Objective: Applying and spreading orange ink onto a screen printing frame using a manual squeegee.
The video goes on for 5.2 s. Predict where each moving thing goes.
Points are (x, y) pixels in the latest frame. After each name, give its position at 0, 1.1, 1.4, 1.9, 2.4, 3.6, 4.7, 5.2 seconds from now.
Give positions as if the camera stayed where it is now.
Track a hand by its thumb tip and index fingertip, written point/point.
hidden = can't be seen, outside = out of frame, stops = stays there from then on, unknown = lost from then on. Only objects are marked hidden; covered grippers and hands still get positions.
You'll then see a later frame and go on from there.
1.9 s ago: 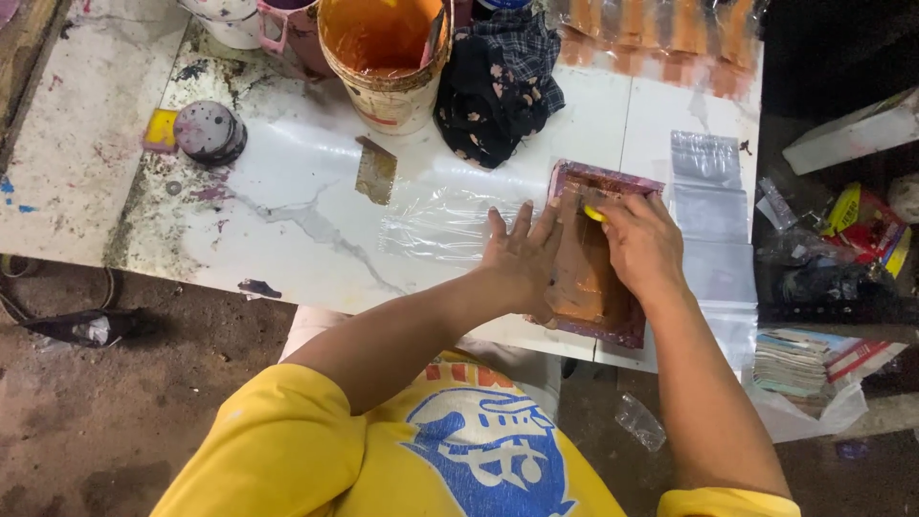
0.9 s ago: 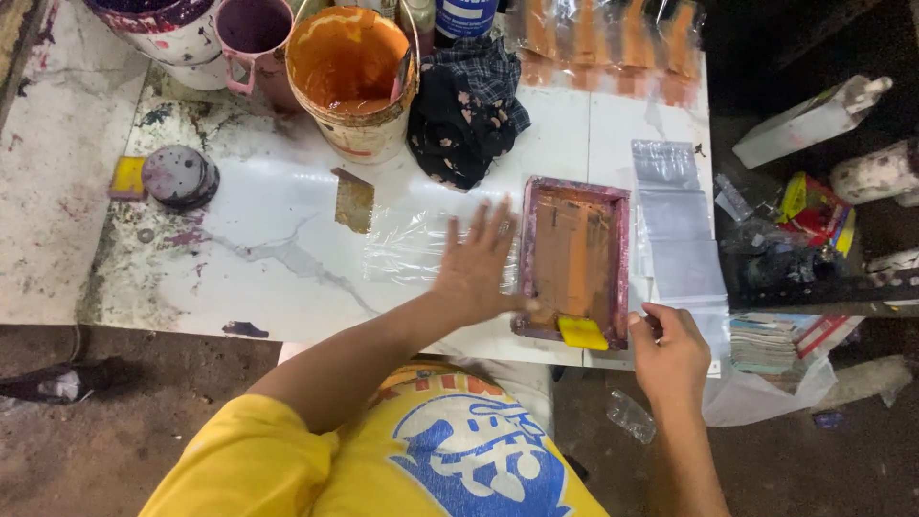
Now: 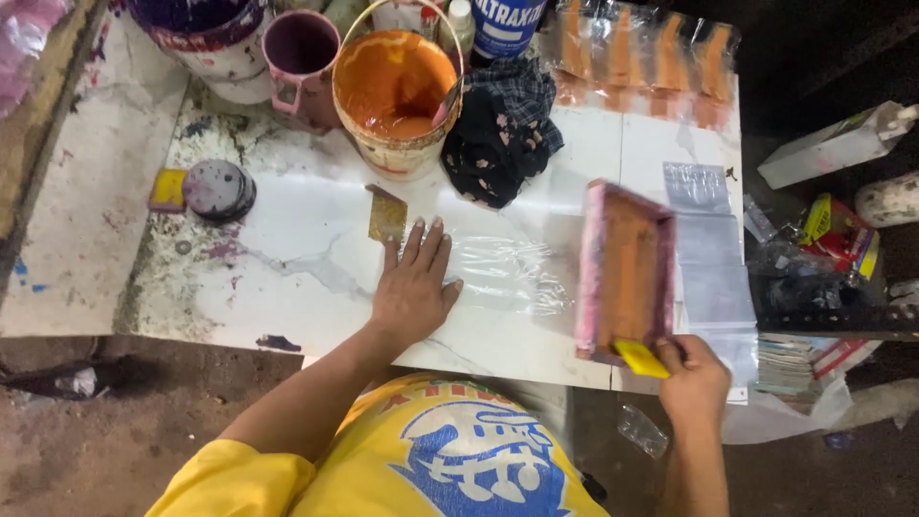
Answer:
pink wooden screen printing frame: (627, 276) (714, 302) (680, 294) (567, 287) (574, 276) (563, 285) (564, 269) (564, 269)
yellow squeegee: (640, 358) (706, 403) (676, 391) (573, 367) (561, 353) (548, 355) (545, 352) (540, 353)
left hand: (459, 279)/(447, 235) (453, 290)/(425, 246) (436, 280)/(403, 234) (504, 329)/(500, 305) (502, 317)/(494, 284) (492, 316)/(488, 293) stops
right hand: (665, 343)/(662, 339) (735, 386)/(737, 390) (703, 372)/(706, 376) (609, 348)/(612, 345) (607, 335)/(606, 345) (605, 346)/(597, 342) (600, 344)/(596, 339) (595, 350)/(593, 340)

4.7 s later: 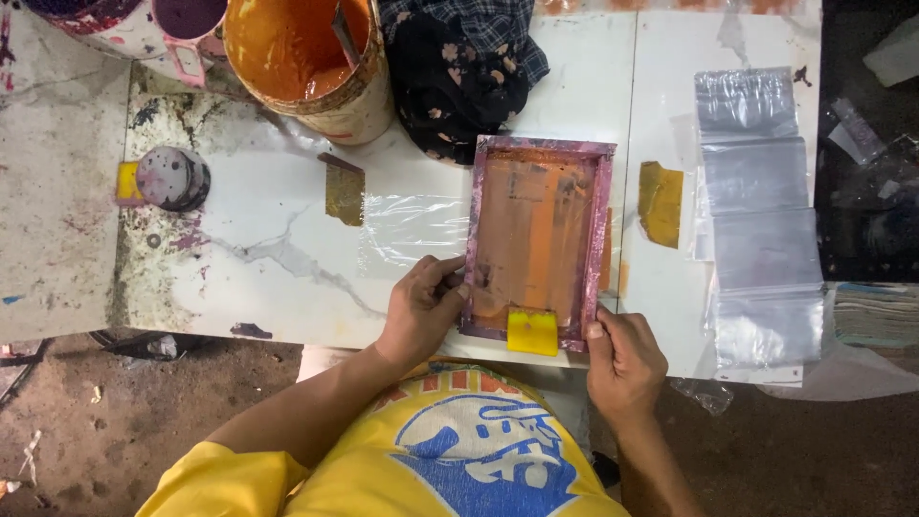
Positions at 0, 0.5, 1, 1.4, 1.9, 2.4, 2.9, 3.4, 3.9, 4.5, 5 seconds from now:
pink wooden screen printing frame: (537, 241) (537, 240) (525, 234) (495, 242) (443, 235) (443, 232) (428, 220) (423, 220) (515, 245) (538, 242) (531, 244)
yellow squeegee: (533, 332) (526, 334) (516, 335) (490, 341) (449, 333) (450, 329) (439, 320) (434, 325) (513, 332) (531, 330) (528, 330)
left hand: (464, 289)/(465, 263) (462, 293)/(459, 263) (460, 288)/(444, 256) (433, 292)/(424, 266) (385, 291)/(375, 267) (385, 289)/(376, 262) (368, 284)/(362, 260) (359, 286)/(354, 259) (454, 277)/(445, 253) (475, 279)/(468, 259) (471, 284)/(460, 260)
right hand: (597, 323)/(595, 316) (592, 330)/(592, 317) (588, 331)/(589, 311) (597, 322)/(596, 308) (650, 277)/(627, 260) (595, 303)/(585, 285) (511, 330)/(522, 287) (484, 310)/(500, 259) (625, 337)/(605, 308) (610, 327)/(601, 309) (597, 325)/(595, 312)

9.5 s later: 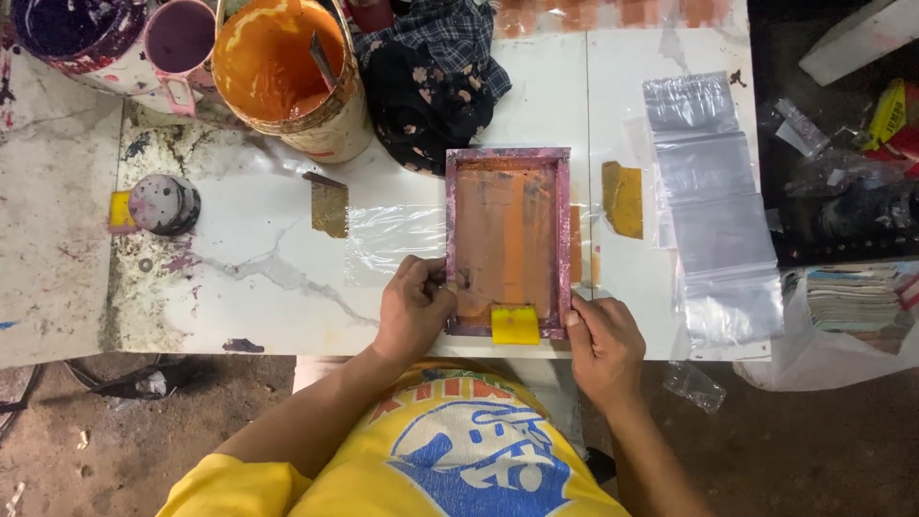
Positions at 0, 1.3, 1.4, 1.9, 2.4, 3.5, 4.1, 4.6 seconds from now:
pink wooden screen printing frame: (507, 243) (506, 245) (505, 246) (495, 253) (481, 247) (481, 247) (491, 254) (506, 247)
black floral cloth: (428, 109) (428, 109) (428, 109) (428, 109) (434, 112) (413, 93) (426, 92) (426, 92)
left hand: (447, 289)/(444, 270) (453, 287)/(449, 268) (455, 287)/(451, 267) (450, 283)/(435, 260) (434, 285)/(429, 255) (437, 287)/(434, 267) (433, 285)/(429, 263) (466, 297)/(460, 269)
right hand: (572, 310)/(570, 300) (571, 311)/(568, 299) (571, 311)/(569, 297) (605, 295)/(618, 265) (447, 95)/(473, 108) (421, 102)/(437, 48) (526, 325)/(521, 302) (525, 320)/(520, 307)

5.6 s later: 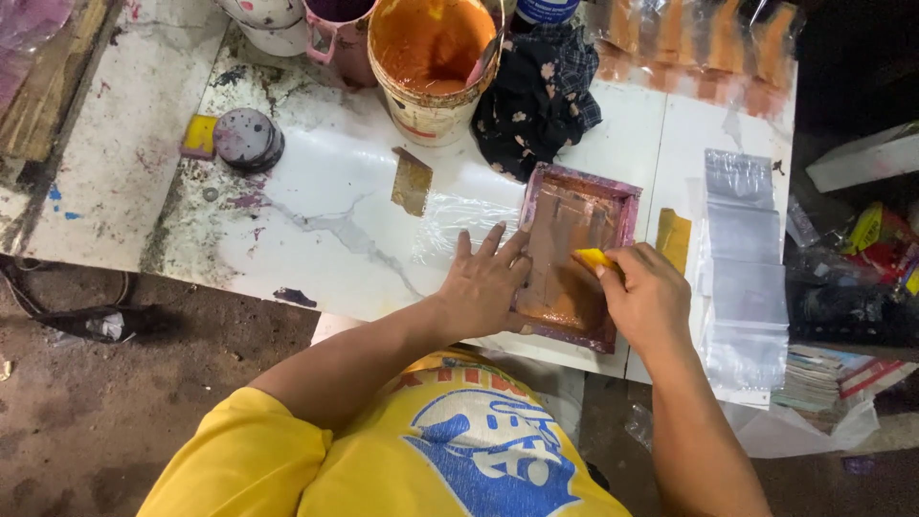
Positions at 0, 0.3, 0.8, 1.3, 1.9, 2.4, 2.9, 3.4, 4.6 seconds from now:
yellow squeegee: (593, 260) (612, 228) (608, 207) (597, 195) (577, 266) (589, 242) (565, 186) (554, 183) (567, 323)
left hand: (533, 322)/(529, 260) (531, 324)/(531, 246) (527, 326)/(532, 249) (525, 329)/(528, 251) (525, 330)/(530, 241) (523, 332)/(530, 241) (525, 329)/(529, 240) (527, 329)/(530, 236) (525, 333)/(533, 227)
right hand: (600, 266)/(607, 263) (619, 232)/(623, 233) (617, 211)/(618, 213) (608, 201)/(611, 205) (588, 279)/(592, 287) (595, 253)/(602, 242) (571, 192)/(574, 187) (559, 187)/(563, 187) (583, 320)/(586, 321)

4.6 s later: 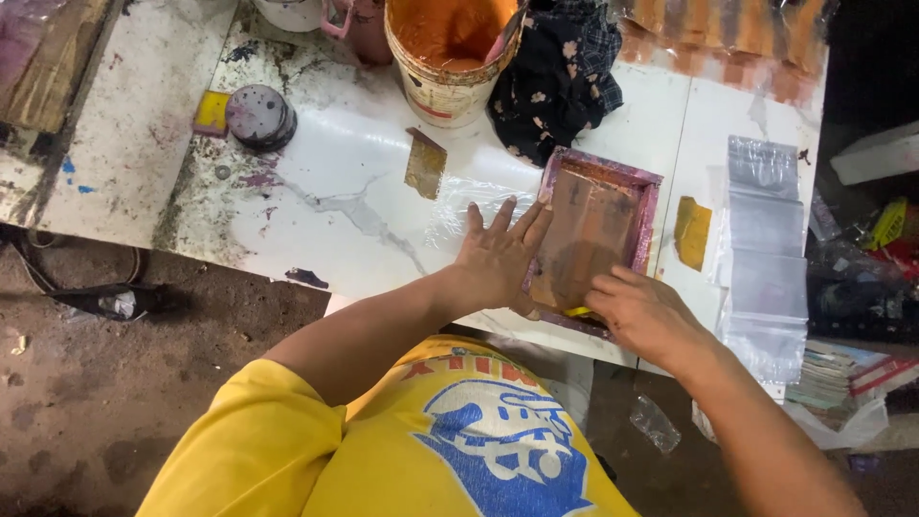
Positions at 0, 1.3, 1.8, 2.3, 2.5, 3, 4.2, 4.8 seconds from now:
yellow squeegee: (579, 310) (613, 187) (607, 195) (595, 185) (588, 224) (568, 307) (611, 182) (600, 183)
right hand: (595, 307)/(598, 309) (616, 197)/(628, 200) (613, 208)/(617, 200) (603, 193)/(608, 192) (595, 230)/(600, 234) (581, 312)/(588, 319) (616, 194)/(620, 193) (603, 190)/(605, 189)

